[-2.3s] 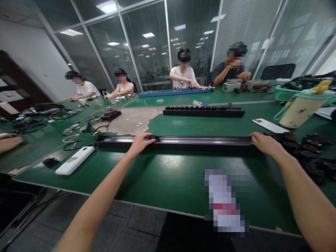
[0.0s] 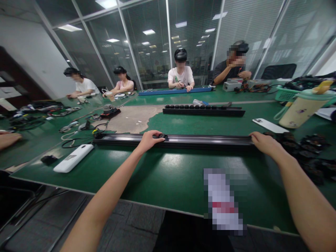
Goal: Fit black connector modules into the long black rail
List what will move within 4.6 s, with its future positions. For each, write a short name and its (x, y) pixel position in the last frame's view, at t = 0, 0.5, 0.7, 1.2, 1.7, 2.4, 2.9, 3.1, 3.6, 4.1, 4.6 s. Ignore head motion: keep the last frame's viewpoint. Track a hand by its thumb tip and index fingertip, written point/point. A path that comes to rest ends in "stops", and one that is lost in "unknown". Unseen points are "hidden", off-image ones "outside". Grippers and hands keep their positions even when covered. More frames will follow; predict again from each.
black connector module: (162, 137) (164, 136) (165, 136) (166, 136) (168, 136) (169, 137) (173, 137) (173, 137) (173, 137) (176, 136) (178, 136)
left hand: (165, 139)/(163, 135) (167, 139)/(165, 136) (167, 139)/(166, 136) (169, 139)/(167, 135) (170, 139)/(168, 135) (169, 140)/(170, 135) (173, 139)/(173, 135) (173, 139)/(173, 135) (175, 139)/(175, 136) (178, 139)/(177, 135) (179, 139)/(179, 135)

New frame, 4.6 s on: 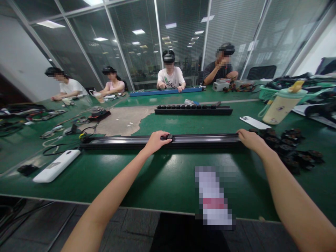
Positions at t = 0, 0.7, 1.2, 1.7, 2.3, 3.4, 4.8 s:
black connector module: (170, 137) (171, 137) (173, 137) (176, 135) (175, 137) (178, 137) (182, 136)
right hand: (239, 134)/(237, 134) (240, 134)/(237, 132) (201, 132)/(201, 132) (174, 138)/(177, 135) (174, 139)/(175, 137) (176, 139)/(178, 137) (178, 140)/(182, 138)

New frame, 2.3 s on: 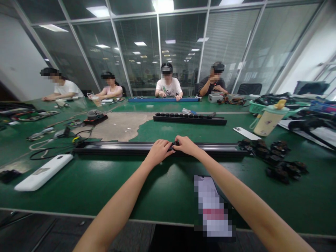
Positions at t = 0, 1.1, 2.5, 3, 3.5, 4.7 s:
black connector module: (175, 144) (178, 145) (182, 144) (183, 144) stops
right hand: (174, 147)/(175, 145) (176, 146)/(178, 145) (178, 148)/(181, 145) (180, 147)/(182, 145) stops

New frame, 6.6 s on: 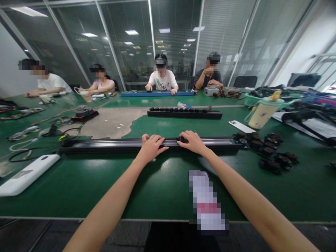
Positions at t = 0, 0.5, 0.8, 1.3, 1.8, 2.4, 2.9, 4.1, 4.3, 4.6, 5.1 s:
black connector module: (182, 139) (183, 139) (183, 139) (184, 139) (185, 140) (185, 139) (186, 140) (188, 139) stops

